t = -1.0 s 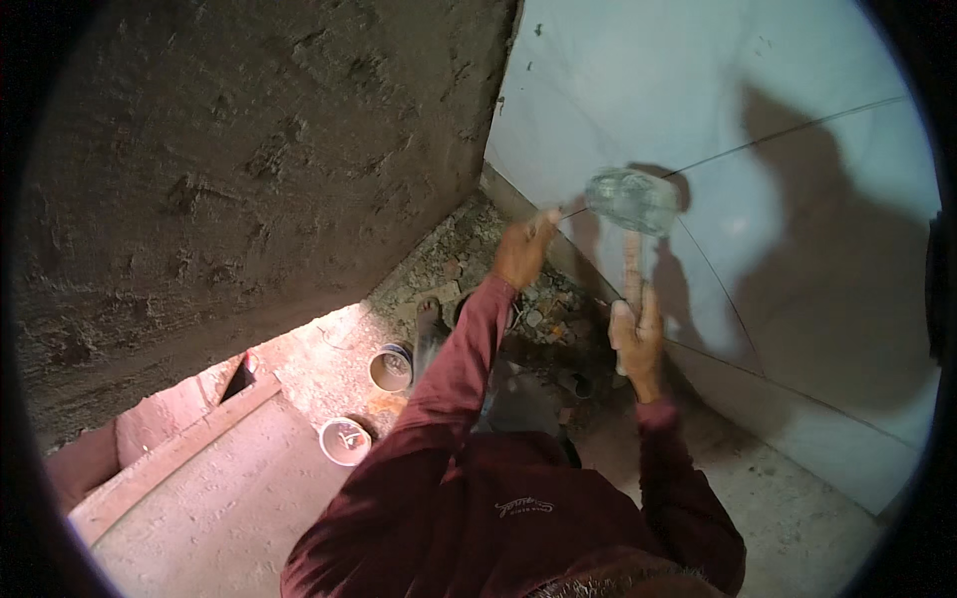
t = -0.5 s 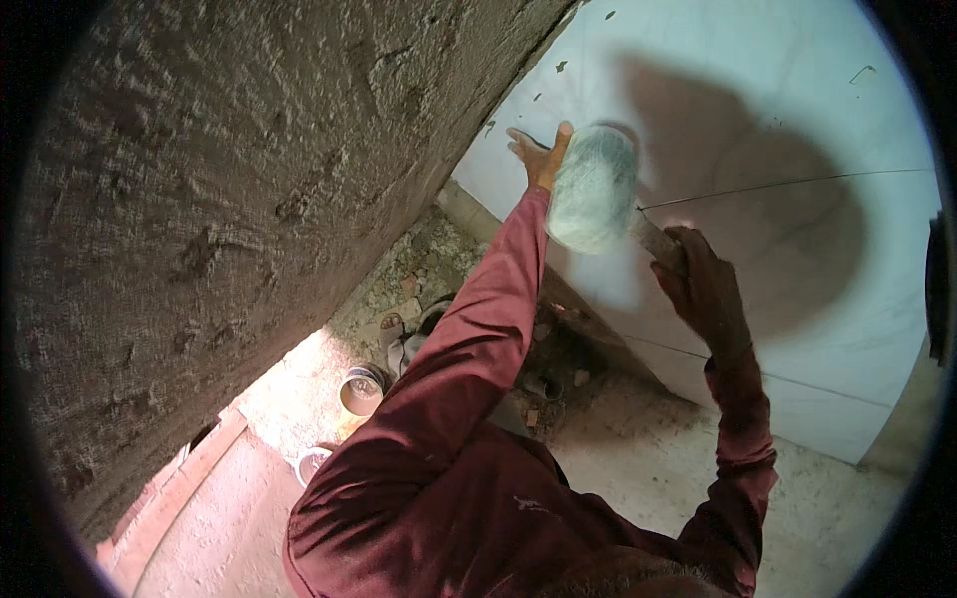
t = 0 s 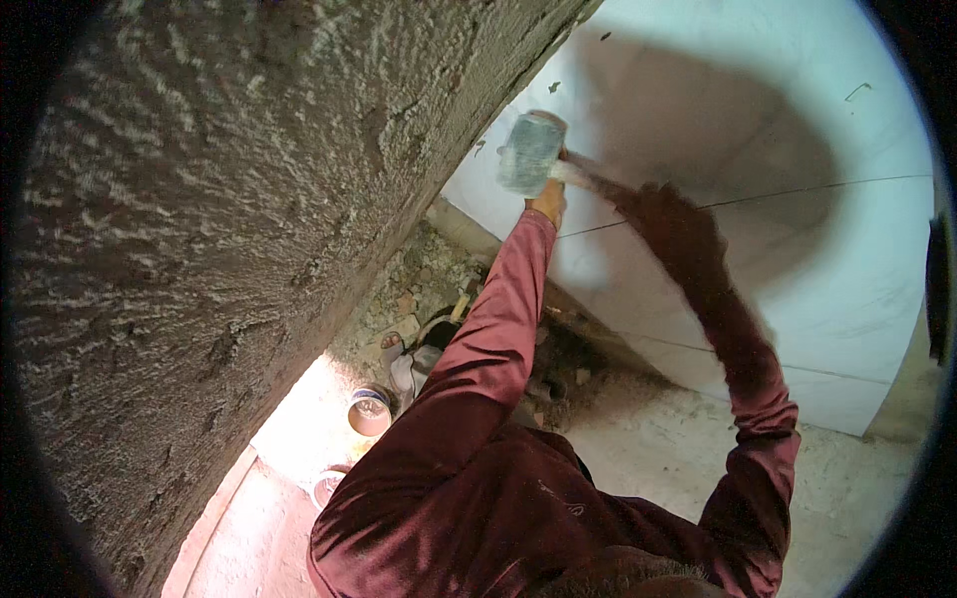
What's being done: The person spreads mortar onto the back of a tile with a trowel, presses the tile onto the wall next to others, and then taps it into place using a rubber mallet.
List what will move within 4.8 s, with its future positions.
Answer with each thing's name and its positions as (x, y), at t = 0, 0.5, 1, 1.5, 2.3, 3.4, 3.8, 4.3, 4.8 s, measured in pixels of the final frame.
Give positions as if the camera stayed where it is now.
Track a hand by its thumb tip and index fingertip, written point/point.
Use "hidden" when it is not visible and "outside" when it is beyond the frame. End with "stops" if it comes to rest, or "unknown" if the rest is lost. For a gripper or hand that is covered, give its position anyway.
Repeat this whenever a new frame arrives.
rubber mallet with wooden handle: (556, 166) (496, 246) (557, 141) (488, 215) (571, 147) (473, 179) (484, 221) (554, 163) (538, 368)
left hand: (548, 142)/(528, 139) (560, 146)/(507, 152) (554, 140)/(523, 149) (551, 143)/(504, 147) (561, 143)/(514, 142) (532, 132)/(488, 135) (555, 140)/(501, 144) (559, 161)/(533, 157) (450, 299)/(432, 277)
right hand: (618, 225)/(631, 212) (593, 255)/(610, 237) (607, 222)/(615, 207) (587, 237)/(607, 221) (608, 217)/(623, 207) (575, 223)/(595, 212) (593, 237)/(614, 224) (627, 219)/(650, 216) (525, 422)/(532, 406)

